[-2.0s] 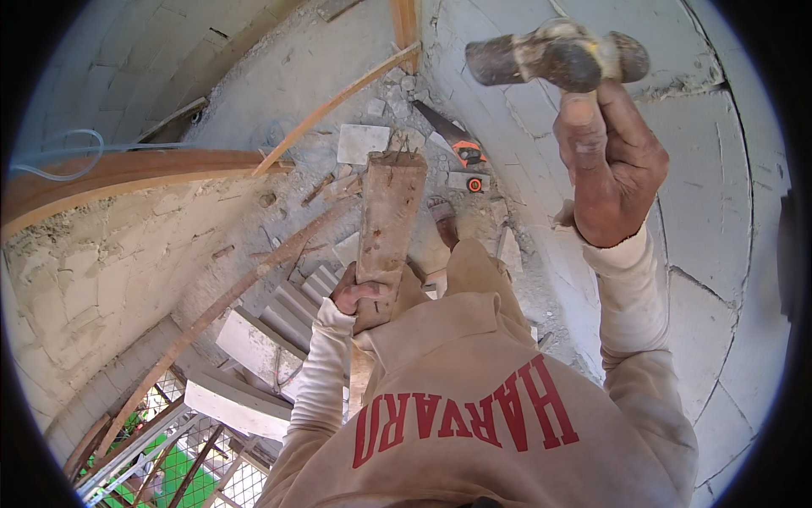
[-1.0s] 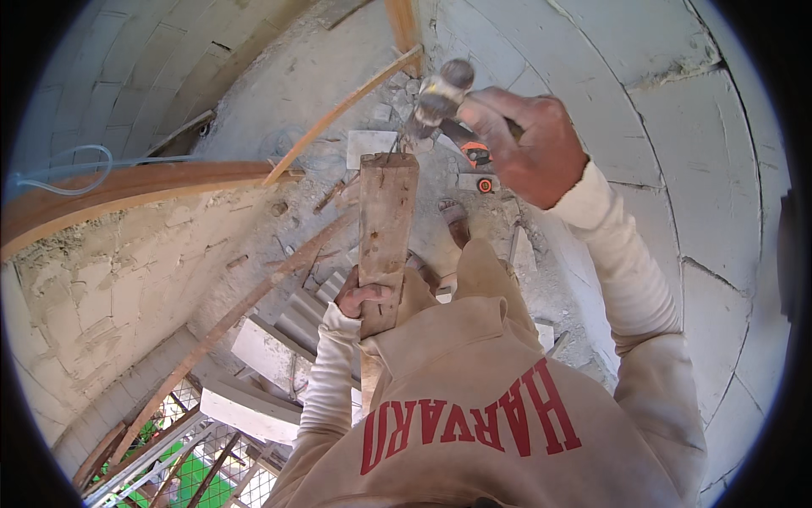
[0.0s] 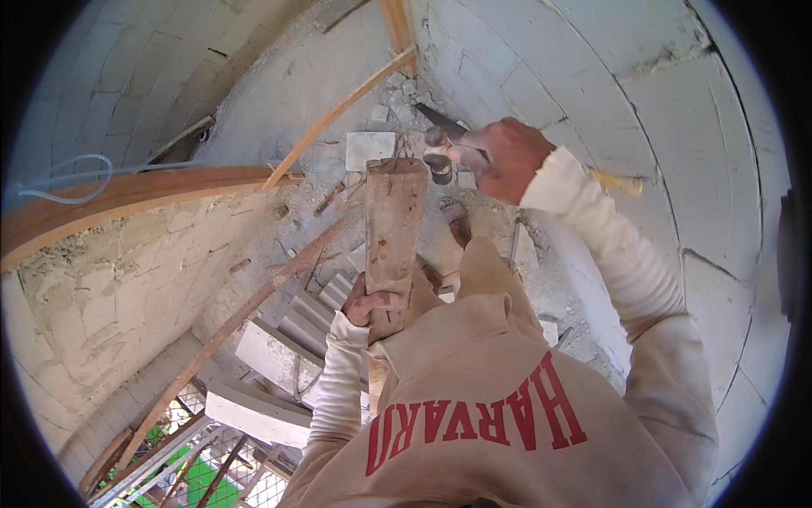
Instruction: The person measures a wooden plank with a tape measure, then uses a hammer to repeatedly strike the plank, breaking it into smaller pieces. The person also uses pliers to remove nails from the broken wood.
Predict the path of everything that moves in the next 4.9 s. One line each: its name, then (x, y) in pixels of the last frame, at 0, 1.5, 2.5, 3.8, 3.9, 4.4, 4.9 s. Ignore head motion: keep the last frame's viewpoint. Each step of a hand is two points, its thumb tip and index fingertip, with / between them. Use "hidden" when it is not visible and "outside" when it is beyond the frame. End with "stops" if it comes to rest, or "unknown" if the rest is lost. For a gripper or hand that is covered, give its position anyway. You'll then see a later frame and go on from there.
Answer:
ball-peen hammer with yellow handle: (450, 155) (575, 66) (508, 141) (430, 128) (446, 107) (425, 45) (434, 120)
left hand: (388, 293)/(400, 267) (392, 298)/(405, 275) (401, 302)/(410, 277) (375, 273)/(386, 273) (373, 274)/(385, 274) (383, 276)/(395, 277) (388, 277)/(397, 275)
right hand: (473, 124)/(474, 124) (539, 103)/(535, 124) (506, 123)/(497, 153) (438, 95)/(441, 120) (442, 88)/(446, 116) (410, 51)/(432, 76) (414, 103)/(442, 115)

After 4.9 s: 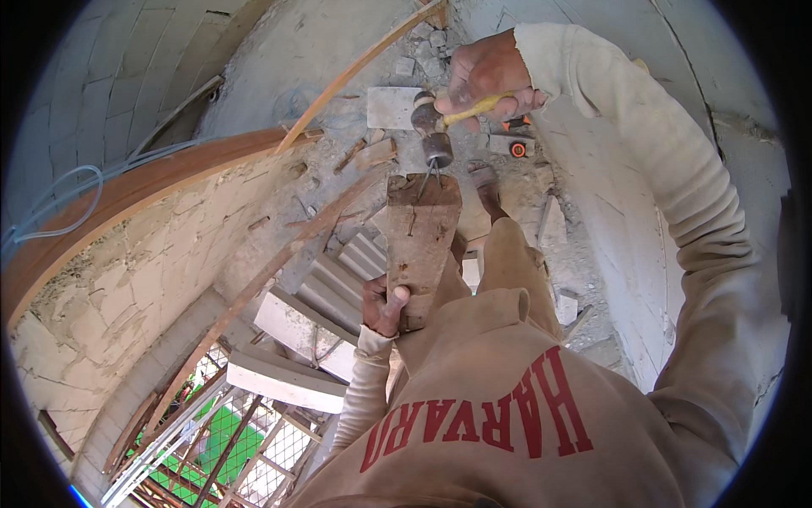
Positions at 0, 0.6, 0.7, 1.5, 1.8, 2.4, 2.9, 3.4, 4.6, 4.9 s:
ball-peen hammer with yellow handle: (469, 110) (469, 110) (467, 72) (459, 90) (446, 102) (550, 83) (512, 114) (464, 115) (544, 218) (562, 245)
weathered wooden plank with nails: (416, 264) (421, 268) (418, 264) (418, 253) (421, 257) (420, 256) (402, 255) (409, 259) (452, 215) (457, 202)
left hand: (404, 287)/(416, 275) (406, 290)/(421, 277) (406, 289)/(419, 276) (404, 282)/(418, 275) (407, 281)/(420, 275) (406, 282)/(419, 275) (394, 281)/(407, 271) (400, 286)/(413, 273) (430, 246)/(435, 247) (439, 219)/(437, 226)
right hand: (442, 88)/(480, 102) (446, 81)/(476, 90) (447, 61)/(478, 77) (459, 62)/(506, 79) (446, 52)/(484, 65) (540, 57)/(524, 87) (505, 85)/(500, 119) (479, 61)/(506, 88) (544, 218)/(543, 237) (561, 251)/(557, 261)

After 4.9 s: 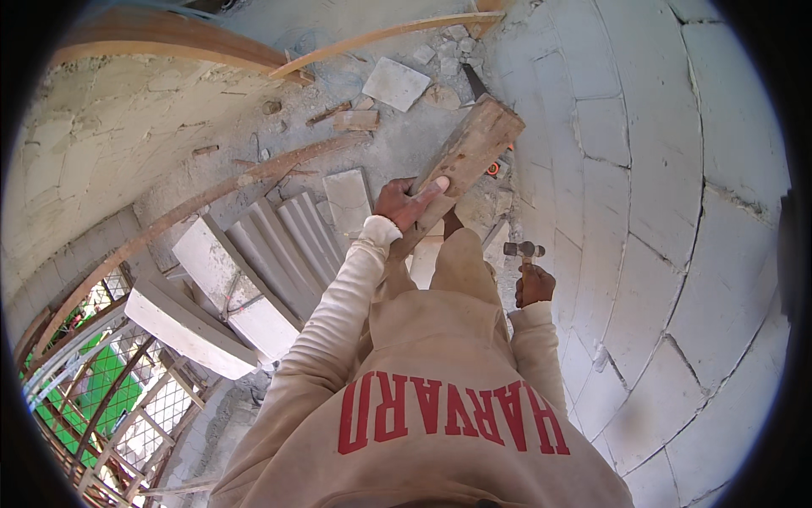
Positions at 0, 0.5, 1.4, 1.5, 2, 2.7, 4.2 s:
ball-peen hammer with yellow handle: (525, 259) (549, 208) (246, 298) (227, 319) (176, 337) (178, 330) (178, 330)
weathered wooden plank with nails: (439, 188) (383, 273) (362, 291) (362, 291) (362, 291) (362, 291) (458, 178)
pincer pliers with red and black handles: (237, 297) (237, 297) (237, 297) (237, 297) (237, 297) (245, 293) (533, 204)
left hand: (445, 188)/(429, 198) (398, 205)/(398, 202) (253, 292)/(258, 277) (236, 310)/(239, 296) (179, 327)/(185, 316) (232, 292)/(239, 308) (447, 204)/(435, 182)
right hand: (529, 262)/(521, 270) (539, 187)/(527, 184) (279, 228)/(297, 219) (307, 221)/(322, 215) (348, 230)/(350, 219) (346, 241)/(350, 227) (529, 203)/(529, 195)

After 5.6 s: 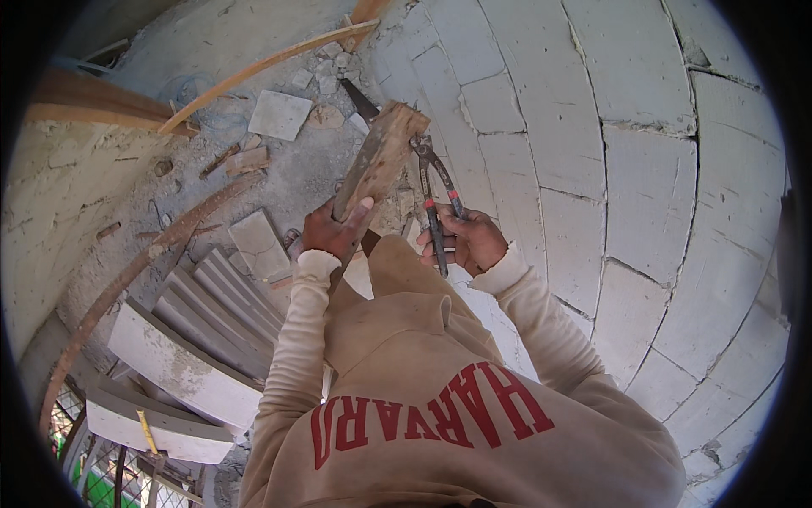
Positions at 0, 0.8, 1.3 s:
pincer pliers with red and black handles: (435, 193) (400, 194) (440, 192)
right hand: (445, 212)/(428, 212) (371, 221)/(368, 229) (444, 218)/(439, 199)

